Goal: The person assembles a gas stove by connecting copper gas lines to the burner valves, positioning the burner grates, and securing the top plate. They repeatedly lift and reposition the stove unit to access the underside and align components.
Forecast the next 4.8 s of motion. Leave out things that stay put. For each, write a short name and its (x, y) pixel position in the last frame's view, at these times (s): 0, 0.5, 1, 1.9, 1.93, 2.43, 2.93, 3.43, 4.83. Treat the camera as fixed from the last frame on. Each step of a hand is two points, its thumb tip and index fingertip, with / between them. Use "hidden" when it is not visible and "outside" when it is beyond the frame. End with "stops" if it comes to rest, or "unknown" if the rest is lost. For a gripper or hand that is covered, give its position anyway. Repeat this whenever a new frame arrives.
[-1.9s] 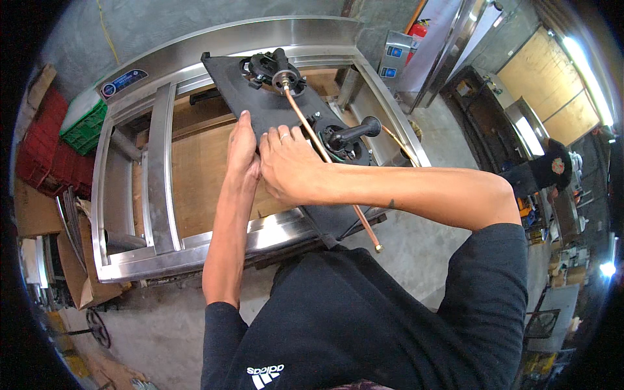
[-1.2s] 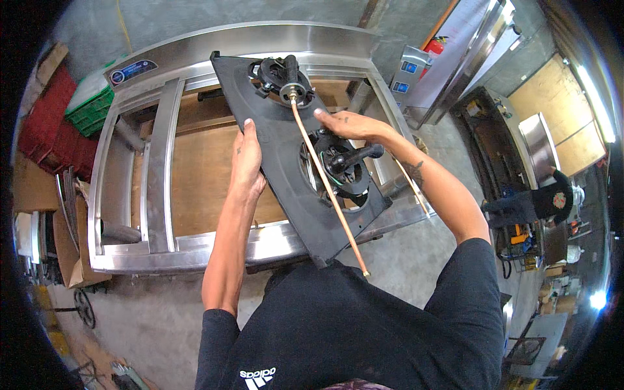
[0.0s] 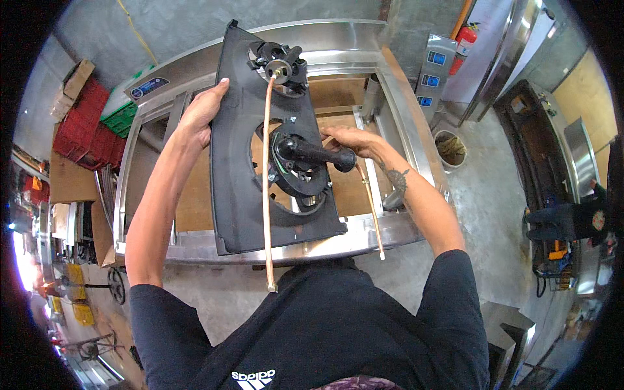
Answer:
black double-burner stove top with copper pipes: (271, 135) (251, 130) (259, 133) (313, 113) (312, 110) (330, 103) (332, 86) (394, 56) (383, 96)
left hand: (228, 80)/(241, 93) (225, 60)/(234, 77) (234, 53)/(242, 72) (252, 86)/(268, 84) (266, 96)/(280, 94) (299, 92)/(305, 100) (300, 74)/(305, 79) outside/(314, 6) (342, 49)/(330, 48)
right hand: (320, 127)/(318, 144) (303, 139)/(300, 149) (340, 91)/(337, 103) (258, 61)/(267, 61) (262, 55)/(271, 58) (269, 47)/(283, 49) (286, 26)/(300, 35) outside (429, 43)/(418, 53)

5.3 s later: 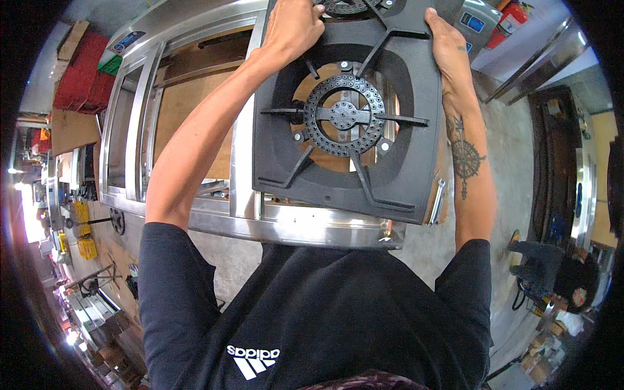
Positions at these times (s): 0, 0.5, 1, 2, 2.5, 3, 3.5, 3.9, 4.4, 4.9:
black double-burner stove top with copper pipes: (349, 66) (349, 68) (330, 70) (357, 57) (344, 47) (352, 27) (375, 29) (390, 88) (362, 68) (399, 75)
left hand: (320, 8)/(307, 12) (319, 25)/(309, 26) (301, 31)/(292, 37) (314, 12)/(306, 22) outside outside (275, 5)/(293, 31) (386, 109)/(393, 134) (364, 105)/(379, 128) (393, 105)/(399, 132)
right hand: (431, 8)/(416, 13) (421, 8)/(409, 15) (394, 8)/(386, 19) outside outside unknown

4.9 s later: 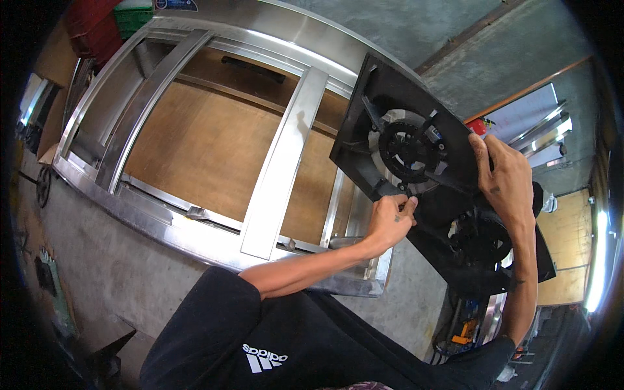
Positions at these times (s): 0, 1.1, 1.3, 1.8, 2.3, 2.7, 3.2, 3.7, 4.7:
black double-burner stove top with copper pipes: (441, 185) (449, 153) (413, 140) (377, 143) (358, 150) (355, 153) (363, 155) (382, 158) (370, 143)
left hand: (415, 197)/(409, 214) (420, 72)/(404, 67) (401, 57)/(388, 54) (367, 83)/(354, 78) (352, 90)/(343, 85) (347, 97)/(339, 92) (353, 95)/(342, 87) (366, 95)/(356, 85) (348, 101)/(341, 95)
right hand: (475, 140)/(487, 153) (543, 95)/(520, 107) (514, 97)/(489, 113) (456, 105)/(441, 122) (429, 116)/(413, 131) (423, 122)/(407, 132) (435, 124)/(420, 128) (454, 132)/(436, 135) (439, 119)/(422, 136)

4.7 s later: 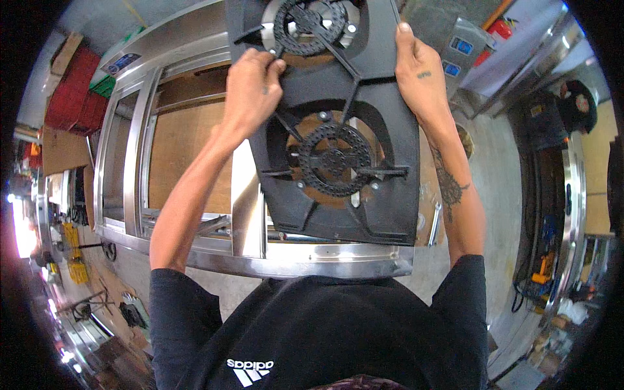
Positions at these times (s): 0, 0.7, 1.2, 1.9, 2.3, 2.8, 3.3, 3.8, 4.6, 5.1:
black double-burner stove top with copper pipes: (327, 97) (324, 94) (330, 95) (332, 94) (331, 98) (323, 100) (335, 112) (338, 113) (342, 111) (343, 110)
left hand: (281, 64)/(274, 61) (281, 70)/(275, 66) (251, 68)/(266, 68) (253, 46)/(259, 54) (258, 49)/(265, 58) (257, 59)/(261, 67) (279, 71)/(275, 83) (282, 77)/(280, 85) (290, 82)/(286, 85) (290, 79)/(285, 78)
right hand: (403, 27)/(399, 59) (413, 39)/(408, 61) (388, 53)/(399, 86) (418, 55)/(405, 79) (419, 72)/(401, 91) (409, 72)/(391, 89) (408, 83)/(395, 98) (410, 86)/(402, 111) (412, 88)/(404, 110) (415, 85)/(402, 105)

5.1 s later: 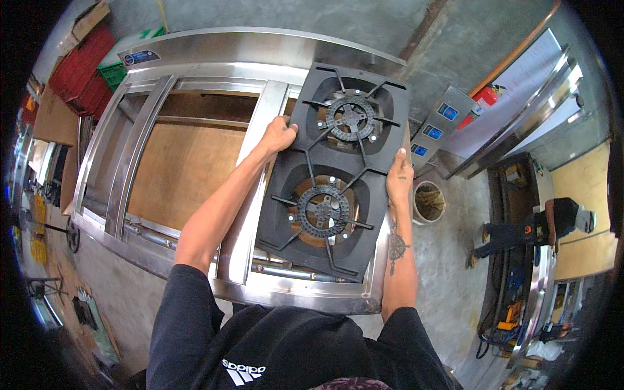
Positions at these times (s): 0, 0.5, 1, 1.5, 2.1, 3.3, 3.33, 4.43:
black double-burner stove top with copper pipes: (336, 162) (336, 163) (338, 162) (340, 162) (339, 164) (315, 176) (314, 177) (314, 171)
stainless steel divider strip: (252, 177) (250, 180) (238, 150) (129, 186) (125, 190) stops
left hand: (294, 124)/(289, 121) (259, 147)/(252, 155) (260, 123)/(245, 126) (127, 153)/(128, 158) (119, 167)/(112, 167) (262, 163)/(259, 180) (262, 164)/(259, 181) (259, 167)/(262, 182)
right hand: (403, 148)/(389, 164) (405, 150)/(391, 165) (403, 149)/(392, 161) (406, 148)/(396, 160) (405, 148)/(397, 163) (384, 143)/(376, 164) (383, 143)/(375, 164) (380, 145)/(370, 163)

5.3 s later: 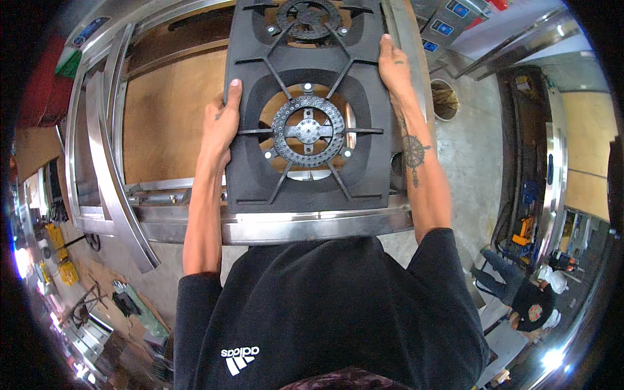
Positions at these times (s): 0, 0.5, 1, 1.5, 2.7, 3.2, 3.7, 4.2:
left hand: (236, 79)/(244, 97) (235, 85)/(243, 103) (234, 83)/(242, 98) (228, 83)/(245, 106) (230, 80)/(257, 102) (229, 82)/(254, 106) (234, 84)/(254, 104) (234, 83)/(250, 109)
right hand: (387, 34)/(375, 54) (382, 34)/(372, 57) (381, 36)/(372, 58) (383, 40)/(361, 48) (348, 111)/(342, 113) (378, 56)/(368, 64) (383, 61)/(372, 68) (439, 72)/(440, 71)

